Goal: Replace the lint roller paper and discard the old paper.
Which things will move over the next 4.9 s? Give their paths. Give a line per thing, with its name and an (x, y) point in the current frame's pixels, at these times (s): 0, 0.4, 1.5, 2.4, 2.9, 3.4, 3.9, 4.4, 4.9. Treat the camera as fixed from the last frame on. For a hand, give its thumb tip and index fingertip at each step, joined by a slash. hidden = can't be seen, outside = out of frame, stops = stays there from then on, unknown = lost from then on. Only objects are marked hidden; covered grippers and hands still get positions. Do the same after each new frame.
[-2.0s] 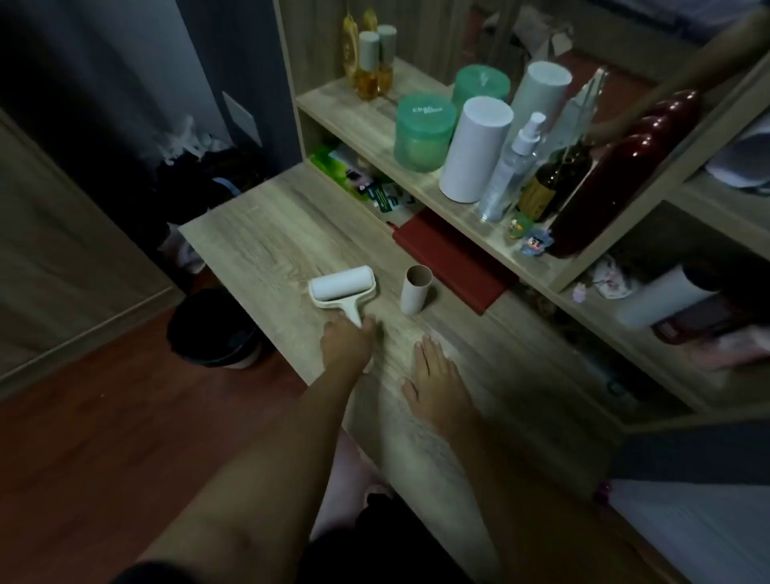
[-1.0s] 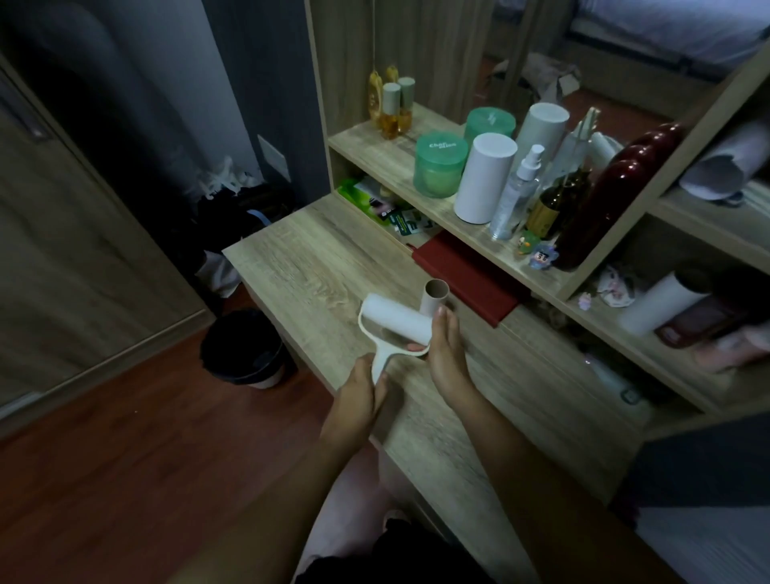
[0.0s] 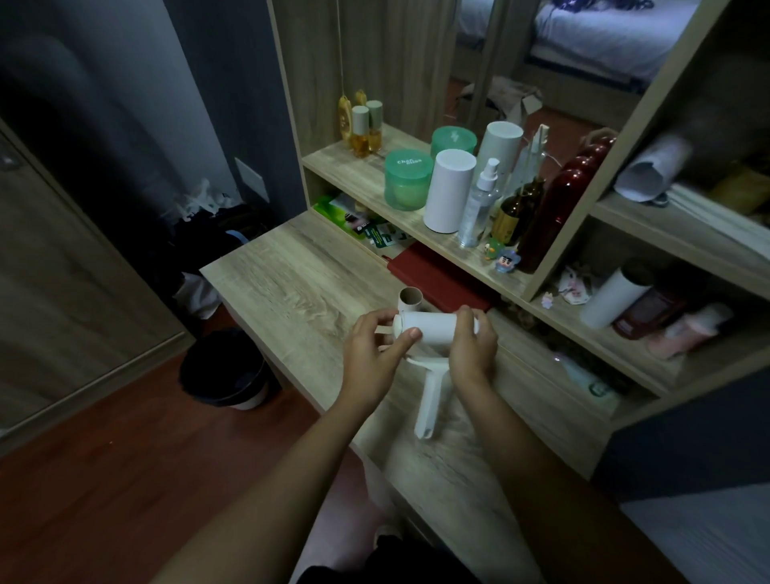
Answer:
white lint roller handle: (436, 371) (443, 371) (426, 379) (421, 366) (424, 370) (435, 369) (452, 402) stops
white lint paper roll: (431, 329) (433, 328) (424, 333) (399, 320) (399, 328) (401, 326) (383, 325) (383, 331) (390, 335)
round white end cap: hidden hidden hidden hidden hidden (424, 310) (410, 312) (411, 321) (421, 328)
left hand: (414, 328)/(400, 312) (418, 336)/(398, 325) (406, 325)/(395, 302) (379, 318)/(373, 313) (379, 327)/(373, 325) (378, 329)/(381, 331) (362, 327)/(364, 327) (362, 330)/(362, 328) (368, 334)/(366, 331)
right hand: (463, 308)/(454, 313) (463, 305)/(451, 308) (459, 321)/(448, 323) (435, 310)/(426, 290) (440, 315)/(427, 298) (441, 310)/(431, 289) (448, 358)/(446, 358) (444, 350)/(449, 344) (417, 337)/(415, 308)

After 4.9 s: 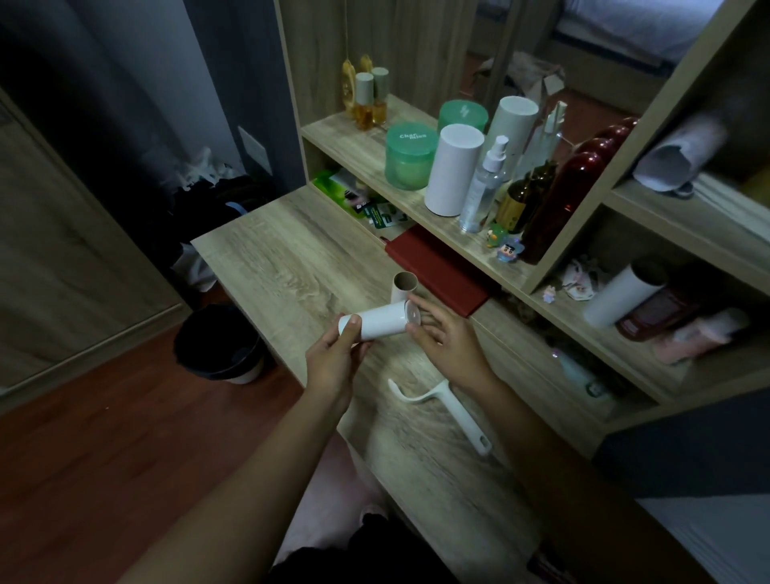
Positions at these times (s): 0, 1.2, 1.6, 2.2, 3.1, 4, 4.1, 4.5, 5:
white lint paper roll: (379, 321) (403, 306) (411, 308) (421, 299) (388, 270) (234, 350) (242, 359) (255, 358) (238, 355)
round white end cap: (413, 315) (398, 354) stops
round white end cap: hidden (364, 305) (371, 312) (360, 338) (363, 372) stops
left hand: (356, 319)/(355, 315) (370, 297)/(377, 294) (372, 302)/(371, 293) (372, 341)/(361, 330) (332, 327)/(316, 306) (159, 321)/(153, 319) (168, 325)/(160, 323) (184, 339)/(179, 341) (181, 337)/(177, 340)
right hand: (407, 325)/(407, 295) (414, 294)/(416, 276) (425, 295)/(428, 276) (442, 286)/(437, 274) (399, 252)/(395, 245) (200, 319)/(203, 316) (212, 329)/(214, 325) (228, 338)/(234, 335) (218, 337)/(237, 330)

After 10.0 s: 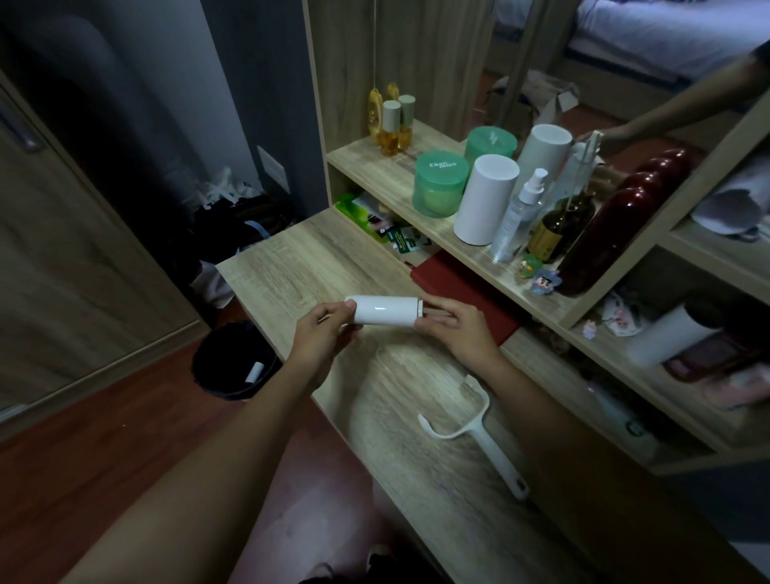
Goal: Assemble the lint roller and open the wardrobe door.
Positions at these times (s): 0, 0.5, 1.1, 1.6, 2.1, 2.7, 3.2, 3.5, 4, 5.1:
white lint roller handle: (476, 426) (476, 426) (476, 426) (476, 426) (476, 426) (476, 426) (471, 424) (467, 406) (465, 367) (440, 358)
white lint paper roll: (385, 311) (387, 312) (387, 326) (383, 313) (403, 321) (406, 320) (412, 321) (406, 332) (406, 355) (389, 335)
round white end cap: (420, 309) (419, 312) (420, 330) (414, 312) (431, 319) (425, 314) (427, 313) (423, 336) (421, 385) hidden
left hand: (351, 305)/(352, 311) (353, 306)/(352, 314) (357, 320)/(355, 325) (362, 306)/(358, 310) (382, 316)/(382, 323) (387, 319)/(388, 326) (397, 322)/(398, 332) (387, 321)/(389, 324) (392, 334)/(399, 325) (410, 342)/(387, 307)
right hand: (415, 324)/(419, 295) (416, 324)/(419, 296) (416, 338)/(420, 320) (406, 328)/(426, 299) (430, 332)/(433, 310) (430, 320)/(446, 292) (475, 391)/(487, 412) (475, 366)/(463, 390) (463, 322)/(461, 351) (441, 309)/(439, 332)

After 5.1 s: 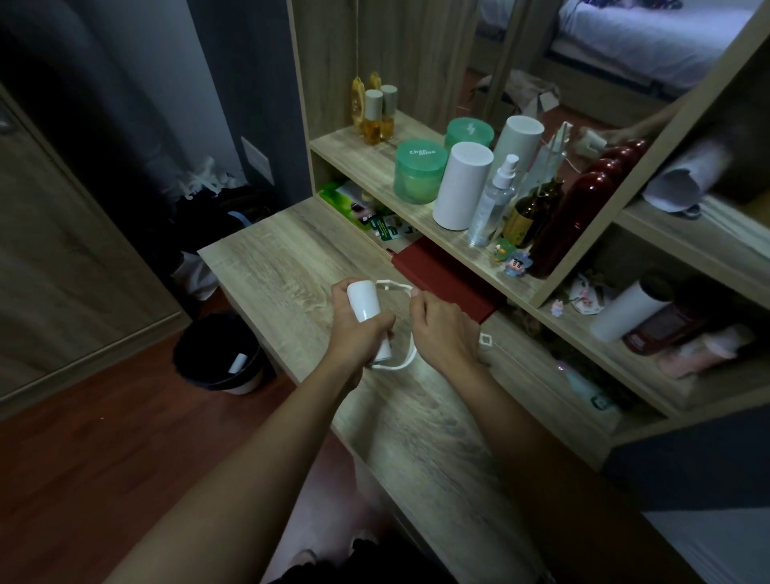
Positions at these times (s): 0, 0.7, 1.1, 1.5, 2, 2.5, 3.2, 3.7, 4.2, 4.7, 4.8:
white lint roller handle: (415, 330) (401, 329) (395, 331) (389, 340) (387, 346) (395, 328) (387, 340) (394, 343) (412, 345) stops
white lint paper roll: (368, 313) (362, 311) (354, 310) (352, 318) (358, 324) (366, 305) (365, 306) (383, 299) (395, 303) (388, 304) (394, 301)
left hand: (388, 318)/(366, 285) (383, 317)/(362, 285) (374, 322)/(358, 288) (371, 331)/(353, 297) (380, 341)/(364, 305) (385, 319)/(358, 289) (377, 327)/(359, 296) (391, 321)/(371, 279) (350, 254)/(342, 234) (346, 258)/(344, 232) (357, 261)/(364, 251)
right hand: (417, 286)/(417, 309) (406, 287)/(402, 302) (399, 293)/(389, 310) (396, 300)/(381, 319) (395, 305)/(381, 323) (403, 297)/(390, 318) (392, 309)/(374, 308) (402, 340)/(389, 374) (421, 346)/(405, 369) (419, 344)/(403, 367) (419, 339)/(402, 364)

